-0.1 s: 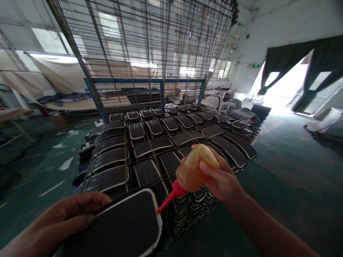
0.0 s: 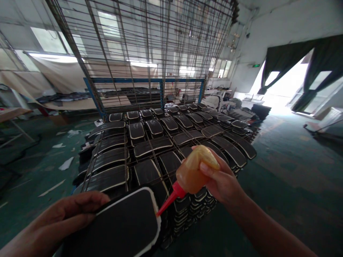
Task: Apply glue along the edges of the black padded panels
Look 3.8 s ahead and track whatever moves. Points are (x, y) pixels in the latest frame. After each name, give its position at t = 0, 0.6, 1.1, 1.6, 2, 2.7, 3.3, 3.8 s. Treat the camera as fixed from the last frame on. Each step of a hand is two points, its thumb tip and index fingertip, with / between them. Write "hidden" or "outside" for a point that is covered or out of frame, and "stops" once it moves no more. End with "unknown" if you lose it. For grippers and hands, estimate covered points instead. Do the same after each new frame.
glue bottle with red nozzle: (193, 172) (194, 161) (188, 169) (177, 194) (162, 226) (157, 214) (176, 183) (163, 213)
black padded panel: hidden (120, 215) (117, 221) (107, 241) (101, 242) (90, 216) (97, 208) (93, 209)
right hand: (200, 164)/(196, 151) (200, 154)/(200, 150) (193, 161)/(195, 154) (181, 186)/(184, 167) (166, 223)/(172, 185) (165, 203)/(167, 181) (182, 179)/(188, 162) (170, 210)/(176, 180)

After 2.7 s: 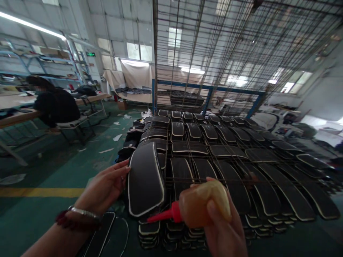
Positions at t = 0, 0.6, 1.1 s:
glue bottle with red nozzle: (199, 206) (223, 188) (206, 208)
left hand: (132, 171)/(135, 161) (133, 180)/(129, 172) (130, 181)/(130, 169)
right hand: (210, 200)/(211, 182) (234, 187)/(240, 174) (217, 208)/(223, 185)

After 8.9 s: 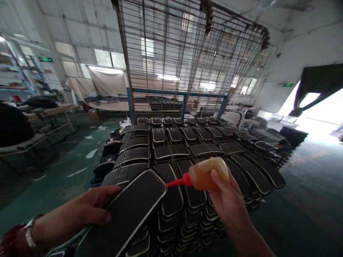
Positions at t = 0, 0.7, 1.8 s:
glue bottle with red nozzle: (206, 175) (205, 191) (205, 237)
black padded panel: (124, 216) (136, 219) (145, 203)
left hand: (112, 220)/(133, 203) (138, 214)/(153, 195) (148, 188)/(154, 178)
right hand: (213, 169)/(214, 162) (212, 185)/(212, 176) (217, 245)/(219, 204)

